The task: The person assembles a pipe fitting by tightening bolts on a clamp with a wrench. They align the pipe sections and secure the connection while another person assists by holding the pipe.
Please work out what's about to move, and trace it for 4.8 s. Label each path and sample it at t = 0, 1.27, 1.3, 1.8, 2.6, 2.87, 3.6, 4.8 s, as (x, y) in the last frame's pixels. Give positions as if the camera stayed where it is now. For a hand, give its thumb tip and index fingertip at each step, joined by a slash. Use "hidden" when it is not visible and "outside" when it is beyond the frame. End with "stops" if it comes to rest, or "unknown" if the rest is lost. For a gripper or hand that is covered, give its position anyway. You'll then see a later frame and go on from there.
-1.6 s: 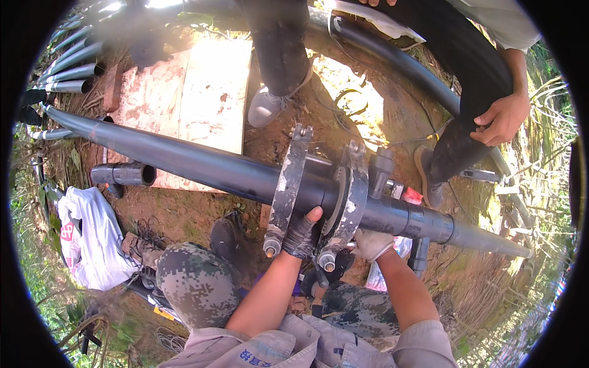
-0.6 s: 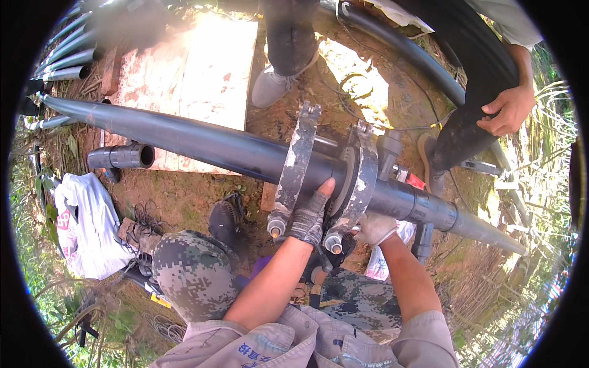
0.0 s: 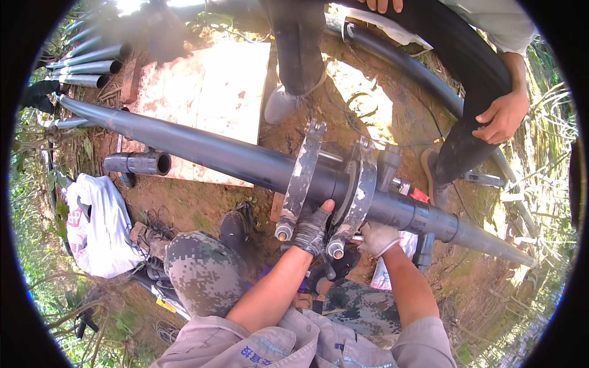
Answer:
long black plastic pipe: (193, 145) (197, 144) (199, 144) (191, 143) (195, 147) (186, 146) (185, 146) (174, 156)
left hand: (332, 200)/(326, 194) (328, 217)/(324, 195) (328, 216)/(324, 196) (342, 218)/(346, 196) (323, 188)/(323, 177) (324, 210)/(337, 179) (317, 177)/(301, 136) (314, 161)/(301, 142)

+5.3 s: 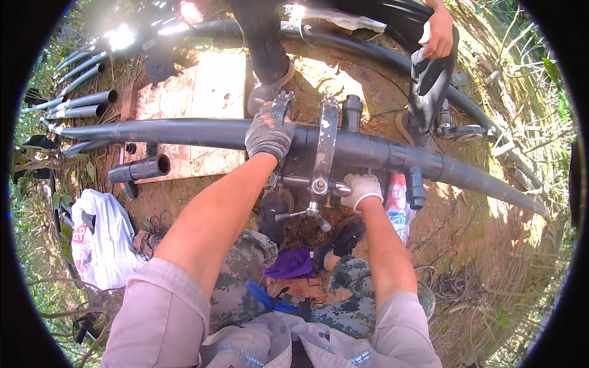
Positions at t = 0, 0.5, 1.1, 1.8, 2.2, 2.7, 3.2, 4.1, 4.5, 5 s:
black pipe with tee fittings: (412, 161) (413, 161) (413, 162) (413, 164) (412, 165) (412, 147) (412, 147) (412, 147) (412, 147) (412, 165)
adjustable steel wrench: hidden hidden hidden hidden hidden hidden hidden (434, 111) (429, 203) (351, 185)
right hand: (346, 197)/(350, 186) (344, 198)/(350, 188) (344, 201)/(349, 186) (342, 203)/(348, 191) (342, 203)/(348, 191) (378, 180)/(379, 176) (393, 97)/(395, 99) (448, 107)/(449, 113) (429, 199)/(427, 200) (349, 196)/(358, 187)

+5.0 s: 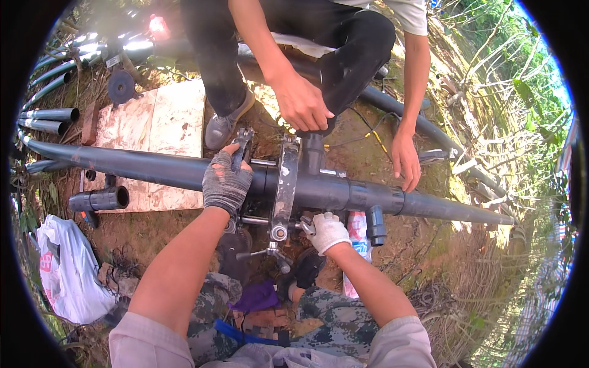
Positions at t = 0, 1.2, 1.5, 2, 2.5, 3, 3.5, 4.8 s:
black pipe with tee fittings: (373, 198) (371, 197) (369, 196) (371, 199) (375, 210) stops
adjustable steel wrench: (311, 225) (306, 218) (305, 218) (314, 224) (302, 300) (239, 306) stops
left hand: (243, 164)/(236, 145) (258, 166)/(256, 138) (262, 204)/(256, 175) (268, 188)/(260, 170) (247, 183)/(249, 152) (234, 199)/(227, 180) (236, 177)/(234, 185) (239, 207)/(219, 170)
right hand: (310, 232)/(318, 223) (299, 227)/(311, 220) (299, 228)/(311, 221) (304, 224)/(309, 213) (303, 263)/(308, 253) (253, 285)/(257, 279) (266, 245)/(270, 246) (263, 302)/(263, 289)

